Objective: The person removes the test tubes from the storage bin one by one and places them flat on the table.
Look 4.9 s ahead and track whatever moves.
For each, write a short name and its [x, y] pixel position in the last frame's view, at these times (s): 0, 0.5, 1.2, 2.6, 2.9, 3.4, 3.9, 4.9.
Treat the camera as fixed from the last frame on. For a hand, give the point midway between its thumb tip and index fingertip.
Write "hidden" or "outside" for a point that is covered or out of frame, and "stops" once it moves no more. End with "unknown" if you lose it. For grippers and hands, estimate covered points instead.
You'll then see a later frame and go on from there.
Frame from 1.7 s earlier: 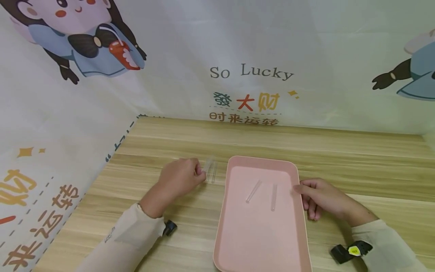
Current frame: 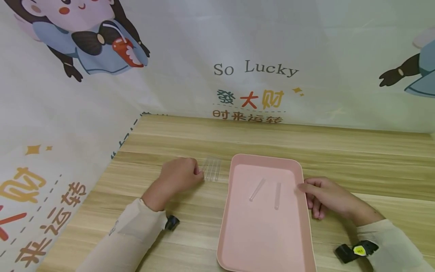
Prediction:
left hand: [194, 174] [194, 173] [195, 172] [206, 169] [212, 171] [234, 179] [243, 183] [246, 188]

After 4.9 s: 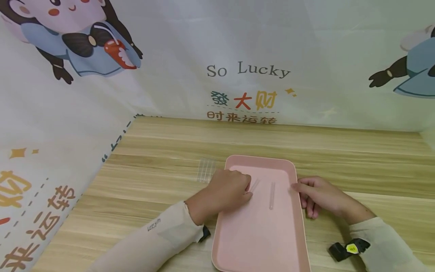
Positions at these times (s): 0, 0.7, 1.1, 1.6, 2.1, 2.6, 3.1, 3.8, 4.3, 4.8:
clear test tube: [253, 189] [253, 188] [253, 188] [254, 188] [254, 189] [254, 189] [255, 189] [255, 180] [250, 177] [243, 176]
left hand: [240, 189] [241, 190] [240, 190] [238, 190] [238, 191] [237, 191] [237, 190] [238, 185] [233, 183] [228, 181]

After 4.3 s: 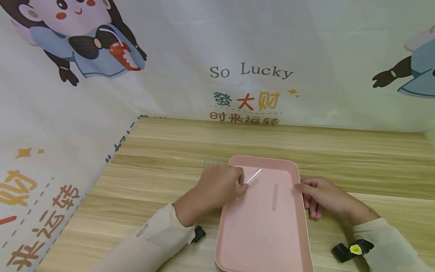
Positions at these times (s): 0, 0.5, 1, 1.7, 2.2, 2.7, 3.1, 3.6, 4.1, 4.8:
clear test tube: [253, 178] [246, 176] [243, 175] [240, 176] [234, 170] [223, 167] [215, 165] [203, 164] [198, 166] [199, 168]
left hand: [236, 183] [231, 181] [227, 181] [224, 181] [220, 176] [211, 175] [205, 173] [196, 171] [190, 172] [190, 173]

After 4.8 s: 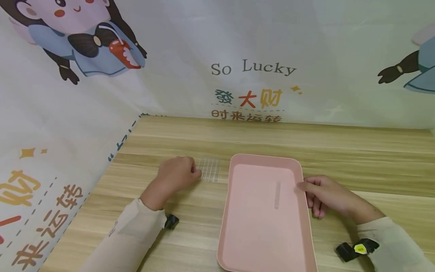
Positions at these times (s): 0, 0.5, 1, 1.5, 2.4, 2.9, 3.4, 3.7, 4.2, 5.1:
left hand: [192, 172] [192, 171] [194, 169] [200, 167] [230, 174] [243, 177] [261, 186] [269, 191] [267, 193] [266, 196]

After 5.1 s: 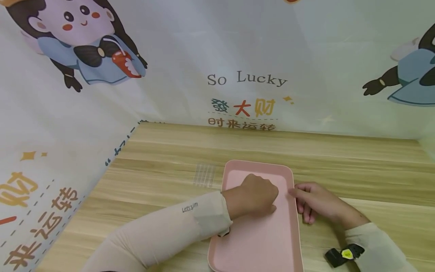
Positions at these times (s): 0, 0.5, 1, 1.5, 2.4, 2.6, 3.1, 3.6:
clear test tube: hidden [278, 192] [267, 183] [254, 172] [212, 165] [207, 164] [195, 166] [191, 171]
left hand: [260, 200] [257, 196] [250, 186] [240, 180] [203, 173] [199, 173] [188, 172] [184, 173]

